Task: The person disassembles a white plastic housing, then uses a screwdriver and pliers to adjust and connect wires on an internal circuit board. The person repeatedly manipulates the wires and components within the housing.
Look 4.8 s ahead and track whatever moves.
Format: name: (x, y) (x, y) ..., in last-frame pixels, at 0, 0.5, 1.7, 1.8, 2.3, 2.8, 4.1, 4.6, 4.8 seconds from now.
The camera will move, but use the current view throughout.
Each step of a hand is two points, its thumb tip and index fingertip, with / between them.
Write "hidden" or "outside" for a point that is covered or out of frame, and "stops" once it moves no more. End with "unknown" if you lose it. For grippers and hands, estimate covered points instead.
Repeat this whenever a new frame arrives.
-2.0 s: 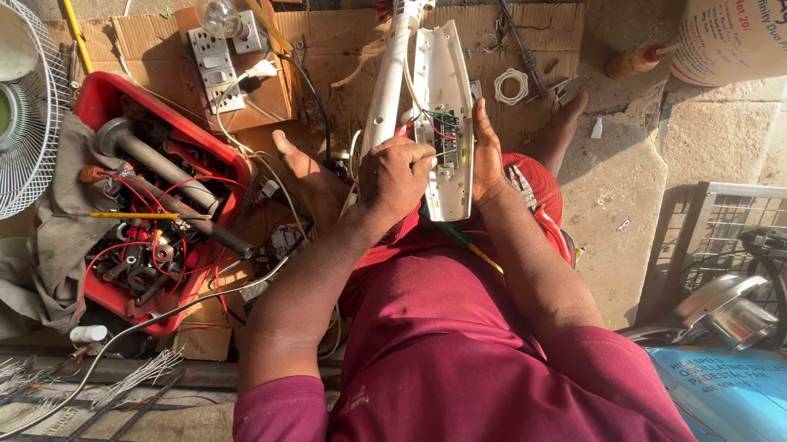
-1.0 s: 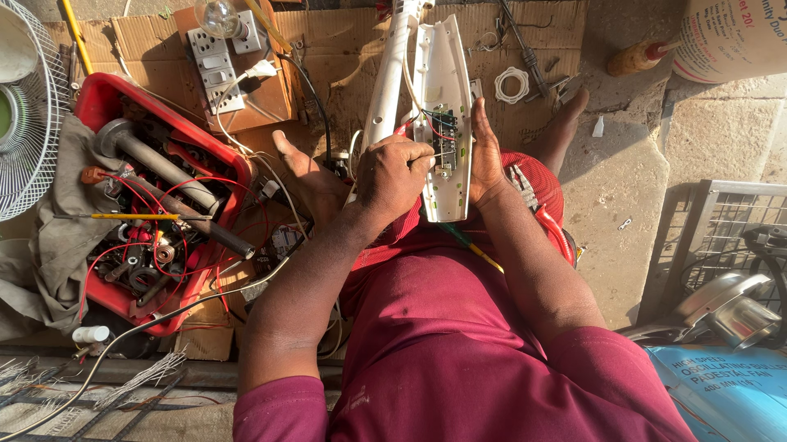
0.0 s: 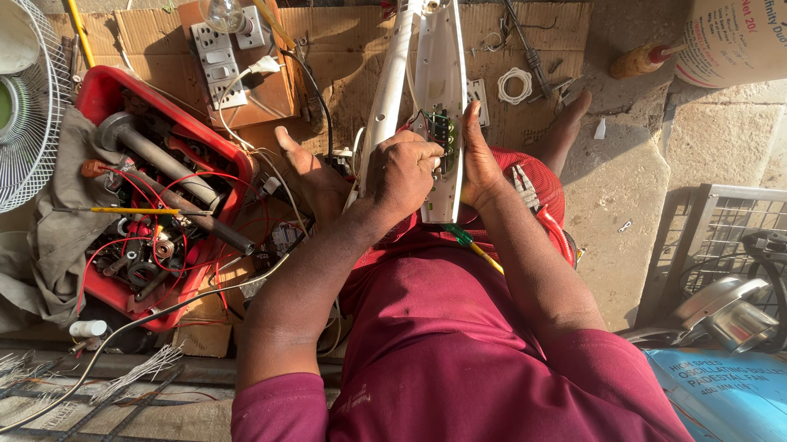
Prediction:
white plastic housing with circuit board: (443, 113) (440, 110) (457, 102) (455, 101) (455, 97) (455, 97) (450, 94) stops
left hand: (436, 160)/(441, 152) (444, 166)/(443, 142) (419, 151)/(414, 157) (418, 151)/(414, 158) (414, 150)/(409, 160) (416, 146)/(412, 155) (416, 146)/(415, 145) (419, 149)/(411, 160) (418, 146)/(413, 147)
right hand: (483, 107)/(426, 118) (471, 108)/(427, 119) (445, 114)/(444, 99) (442, 115)/(445, 96) (440, 113)/(445, 91) (452, 107)/(444, 92) (440, 105)/(447, 77) (435, 111)/(445, 81) (432, 115)/(443, 80)

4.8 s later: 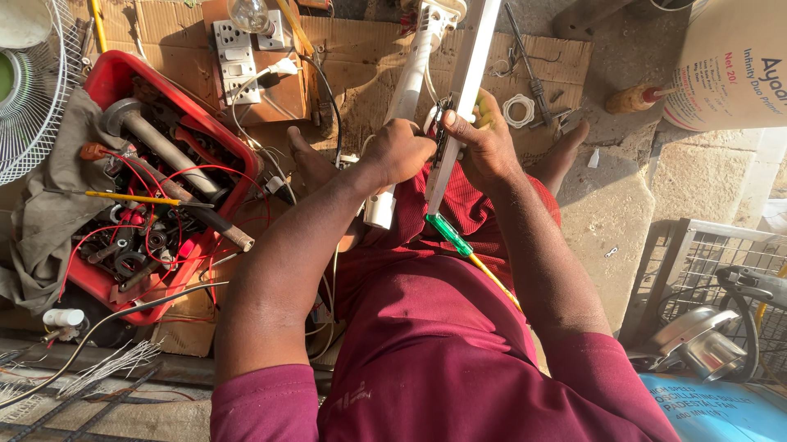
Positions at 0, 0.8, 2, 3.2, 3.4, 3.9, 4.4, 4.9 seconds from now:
white plastic housing with circuit board: (461, 101) (455, 139) (457, 136) (459, 138) (458, 137) (459, 136) (456, 128) (466, 114)
left hand: (429, 148)/(423, 149) (455, 157)/(439, 161) (459, 158)/(459, 160) (447, 174)/(457, 171) (448, 175)/(457, 168) (449, 170)/(453, 167) (451, 162)/(455, 156) (446, 144)/(455, 147)
right hand: (449, 117)/(459, 86) (462, 150)/(469, 128) (470, 171)/(467, 164) (479, 172)/(474, 165) (476, 172)/(474, 164) (486, 108)/(463, 116) (473, 108)/(453, 111) (475, 105)/(461, 111)

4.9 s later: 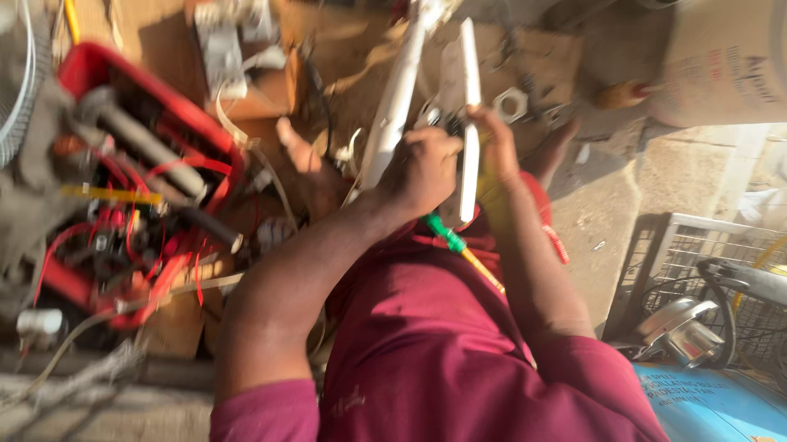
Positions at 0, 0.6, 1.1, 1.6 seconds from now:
white plastic housing with circuit board: (466, 120) (516, 112) (486, 127) (483, 122)
left hand: (446, 152)/(455, 155) (496, 143)/(490, 143) (473, 151)/(471, 152) (462, 139)/(457, 136)
right hand: (474, 111)/(460, 116) (514, 90)/(500, 99) (484, 102)/(473, 113) (486, 98)/(473, 109)

